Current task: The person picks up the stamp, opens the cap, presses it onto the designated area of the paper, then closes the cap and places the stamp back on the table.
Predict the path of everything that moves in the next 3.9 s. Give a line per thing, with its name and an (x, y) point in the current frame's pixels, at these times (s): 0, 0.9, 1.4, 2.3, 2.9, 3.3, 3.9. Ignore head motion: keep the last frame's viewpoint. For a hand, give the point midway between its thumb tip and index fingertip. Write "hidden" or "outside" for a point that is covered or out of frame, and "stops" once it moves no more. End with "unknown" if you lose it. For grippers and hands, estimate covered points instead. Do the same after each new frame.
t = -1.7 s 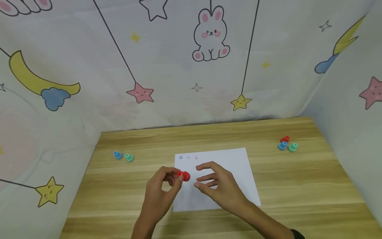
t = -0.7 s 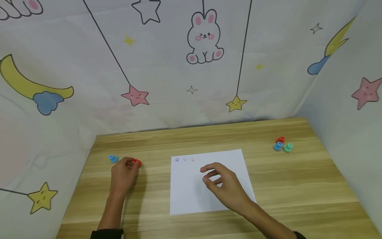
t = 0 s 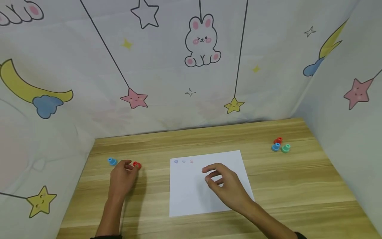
left hand: (133, 161) (159, 173) (161, 175) (159, 176) stops
right hand: (201, 173) (203, 170) (208, 166) (250, 145) (278, 141) (281, 145) (284, 141)

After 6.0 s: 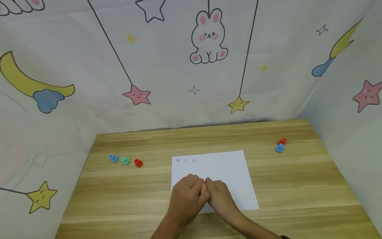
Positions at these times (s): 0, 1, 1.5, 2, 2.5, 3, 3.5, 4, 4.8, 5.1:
mint green stamp: hidden (215, 167) (209, 157) (203, 156) (201, 158) (201, 156) (206, 148) (203, 164) (198, 176) (200, 180)
mint green stamp cap: hidden hidden hidden hidden hidden hidden (166, 187) (177, 174) (192, 177) (195, 181)
left hand: (196, 186) (164, 182) (162, 181) (160, 182) (160, 185) (163, 184) (161, 181) (176, 174) (192, 179) (194, 184)
right hand: (204, 186) (213, 165) (203, 156) (197, 156) (196, 159) (197, 157) (199, 148) (199, 162) (194, 176) (195, 181)

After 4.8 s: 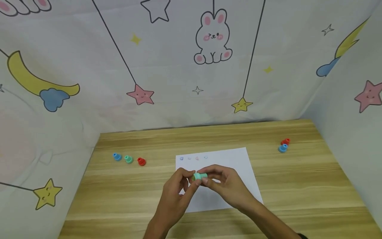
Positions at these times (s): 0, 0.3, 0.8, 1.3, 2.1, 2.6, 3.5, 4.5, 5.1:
mint green stamp: (201, 177) (203, 181) (197, 179) (194, 182) (158, 178) (117, 169) (114, 170) stops
left hand: (195, 178) (197, 184) (193, 181) (191, 182) (153, 177) (114, 165) (110, 167) (158, 166) (155, 169)
right hand: (197, 176) (198, 181) (196, 175) (192, 178) (201, 172) (215, 167) (219, 166) (221, 164) (259, 149)

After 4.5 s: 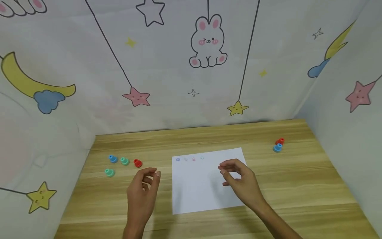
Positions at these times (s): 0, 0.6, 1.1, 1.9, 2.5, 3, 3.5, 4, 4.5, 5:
blue stamp: (278, 148) (278, 148) (277, 147) (261, 147) (219, 166) (196, 180) (197, 188) (195, 207) (202, 197) (218, 168)
left hand: (155, 170) (152, 173) (151, 174) (154, 174) (169, 175) (190, 179) (194, 187) (195, 198) (177, 194) (157, 195)
right hand: (217, 167) (254, 151) (274, 145) (261, 145) (222, 163) (200, 176) (197, 182) (198, 197) (209, 190) (219, 166)

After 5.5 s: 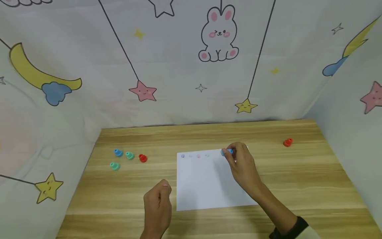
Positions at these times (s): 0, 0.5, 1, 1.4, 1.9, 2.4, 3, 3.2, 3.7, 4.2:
blue stamp: (227, 152) (219, 152) (216, 153) (215, 153) (213, 149) (213, 162) (205, 181) (203, 183) (201, 189) (193, 188)
left hand: (163, 190) (162, 191) (161, 191) (163, 191) (160, 191) (174, 181) (194, 181) (195, 183) (193, 191) (188, 191)
right hand: (222, 150) (215, 149) (210, 150) (209, 152) (208, 149) (210, 160) (202, 180) (200, 182) (198, 188) (189, 185)

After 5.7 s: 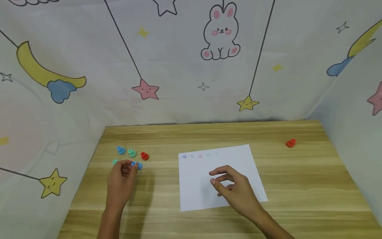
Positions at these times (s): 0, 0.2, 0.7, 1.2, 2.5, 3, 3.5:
blue stamp: (137, 165) (130, 164) (130, 167) stops
left hand: (133, 162) (127, 161) (126, 163) (126, 164) (170, 171) (168, 173) (165, 174)
right hand: (207, 176) (209, 175) (214, 174) (216, 174) (245, 151) (279, 137) (284, 140)

